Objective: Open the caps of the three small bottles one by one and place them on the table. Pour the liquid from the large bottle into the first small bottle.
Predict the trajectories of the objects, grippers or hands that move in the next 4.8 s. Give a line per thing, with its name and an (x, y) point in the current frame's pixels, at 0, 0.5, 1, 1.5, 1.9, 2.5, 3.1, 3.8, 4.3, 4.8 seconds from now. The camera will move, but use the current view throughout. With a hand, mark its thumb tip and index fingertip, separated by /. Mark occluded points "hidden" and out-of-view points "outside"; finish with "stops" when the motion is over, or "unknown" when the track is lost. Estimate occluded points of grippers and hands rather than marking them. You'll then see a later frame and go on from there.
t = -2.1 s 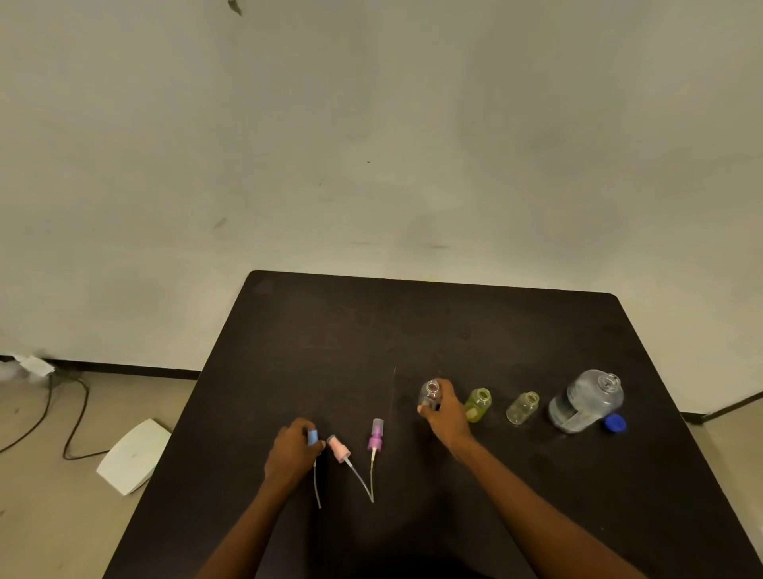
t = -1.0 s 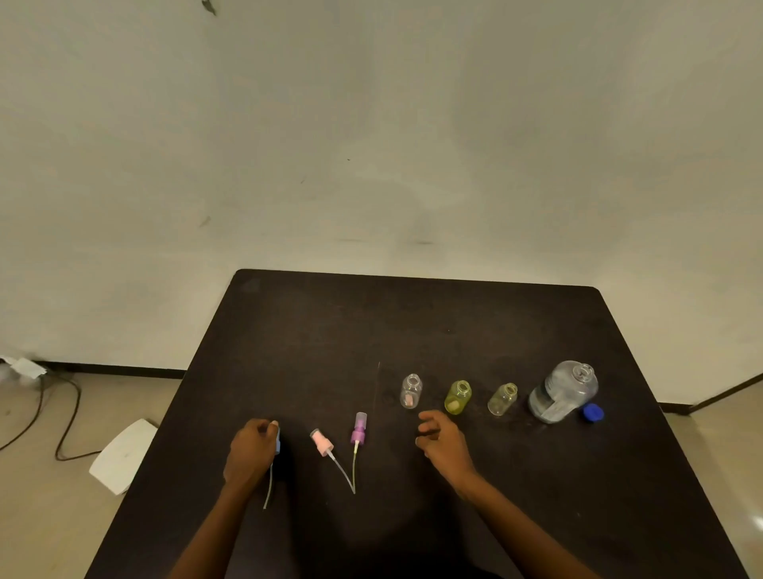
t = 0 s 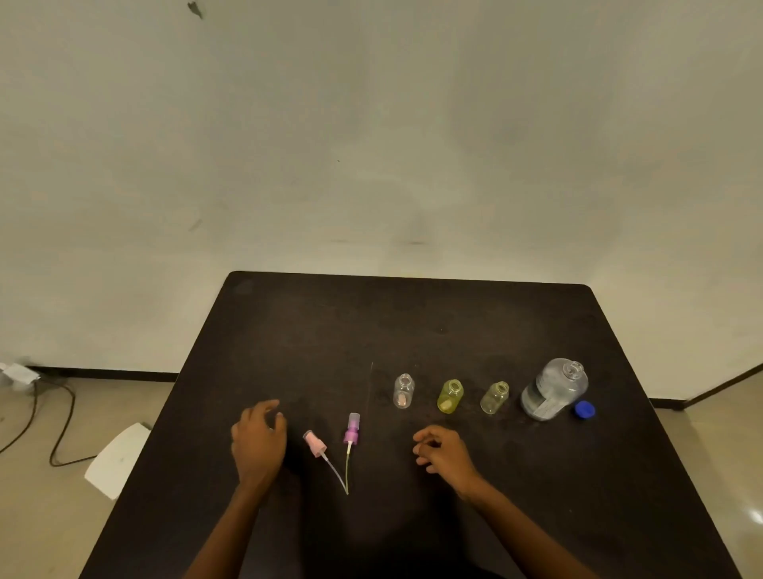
small pale translucent bottle: (495, 398) (495, 398) (495, 398) (510, 372) (514, 308) (623, 123) (708, 33) (691, 46) (701, 54) (697, 61)
large clear plastic bottle: (553, 389) (553, 389) (553, 389) (555, 388) (553, 379) (735, 136) outside outside outside outside
left hand: (279, 419)/(274, 405) (439, 422)/(450, 409) (517, 415)/(483, 369) (524, 380)/(516, 368) (536, 307)/(518, 290) (666, 117)/(652, 85) outside outside/(732, 5) outside/(745, 13) outside/(740, 15)
right hand: (418, 446)/(412, 439) (487, 449)/(481, 443) (566, 447)/(557, 442) (546, 406)/(574, 368) (532, 381)/(561, 358) (662, 136)/(762, 49) outside outside outside outside

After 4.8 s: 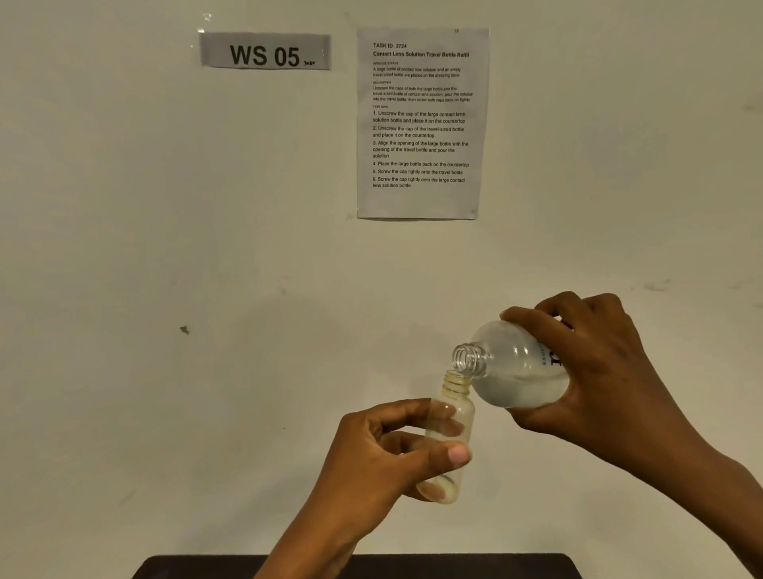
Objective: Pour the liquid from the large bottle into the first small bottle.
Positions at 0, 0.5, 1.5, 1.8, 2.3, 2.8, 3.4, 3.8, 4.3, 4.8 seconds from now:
left hand: (471, 452)/(462, 411) (486, 456)/(463, 414) (491, 460)/(467, 415) (492, 460)/(465, 413) (473, 458)/(465, 413) (495, 461)/(468, 415) (482, 460)/(471, 420) (480, 462)/(472, 414) (500, 465)/(474, 419) (491, 462)/(475, 416)
right hand: (508, 409)/(501, 319) (514, 403)/(501, 315) (520, 402)/(506, 314) (519, 400)/(505, 313) (516, 401)/(503, 314) (519, 402)/(506, 315) (520, 402)/(507, 315) stops

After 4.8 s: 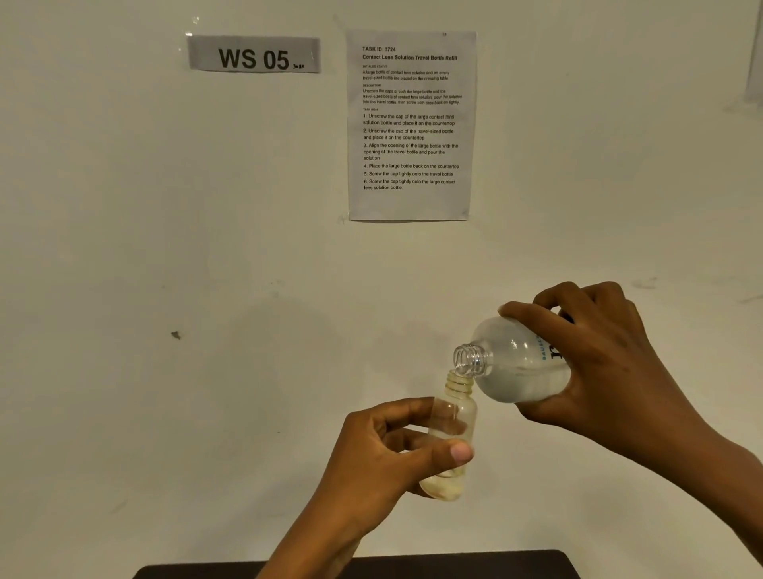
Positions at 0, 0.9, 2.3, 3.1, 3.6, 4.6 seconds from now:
left hand: (485, 461)/(469, 415) (476, 453)/(469, 412) (468, 454)/(461, 411) (485, 458)/(462, 414) (491, 461)/(468, 412) (476, 456)/(466, 413)

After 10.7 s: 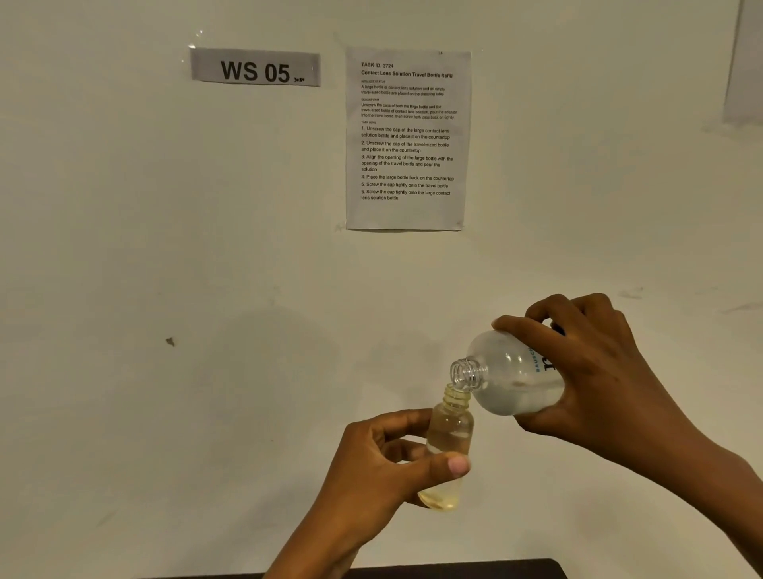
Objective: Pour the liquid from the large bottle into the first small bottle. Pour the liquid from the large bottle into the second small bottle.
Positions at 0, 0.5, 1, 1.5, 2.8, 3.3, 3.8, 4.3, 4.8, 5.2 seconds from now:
small pale translucent bottle: (447, 448) (449, 454) (455, 459) (459, 538) outside outside outside outside hidden hidden
small yellow translucent bottle: hidden hidden hidden outside outside outside outside (412, 511) (430, 437) (449, 445)
large clear plastic bottle: (516, 372) (518, 379) (520, 392) (543, 503) outside outside outside (553, 563) (528, 374) (528, 352)
left hand: (477, 468)/(465, 424) (479, 475)/(465, 427) (492, 482)/(468, 435) (481, 560)/(463, 508) outside outside outside (427, 498)/(400, 464) (444, 440)/(432, 392) (465, 443)/(462, 398)
right hand: (519, 411)/(496, 327) (520, 418)/(497, 335) (517, 431)/(501, 347) (503, 549)/(524, 463) outside outside outside (511, 574)/(539, 500) (491, 409)/(522, 330) (503, 400)/(514, 306)

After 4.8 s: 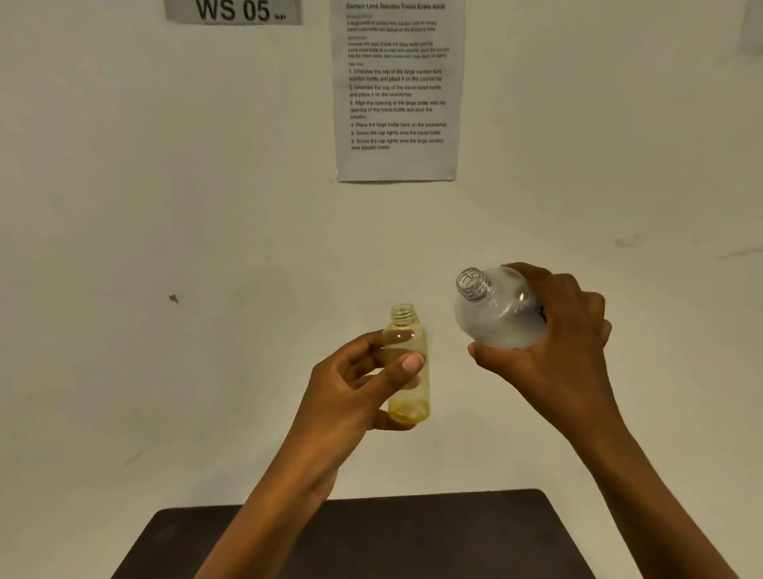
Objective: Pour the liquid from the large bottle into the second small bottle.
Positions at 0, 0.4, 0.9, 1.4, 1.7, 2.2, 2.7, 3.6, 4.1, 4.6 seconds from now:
large clear plastic bottle: (503, 310) (499, 287) (501, 285) (499, 287) (498, 287) (493, 285) (494, 287) (491, 286) stops
left hand: (416, 365)/(411, 328) (430, 361)/(434, 328) (441, 350)/(436, 314) (436, 360)/(432, 325) (441, 358)/(433, 326) (443, 352)/(433, 327) (426, 357)/(434, 333) (425, 356)/(433, 330) (431, 357)/(432, 334) (421, 356)/(429, 333)
right hand: (468, 344)/(499, 270) (475, 332)/(488, 244) (472, 331)/(482, 237) (481, 327)/(480, 239) (480, 329)/(479, 241) (481, 319)/(473, 238) (484, 320)/(476, 237) (481, 324)/(472, 240) (479, 320)/(469, 238) (476, 319)/(469, 239)

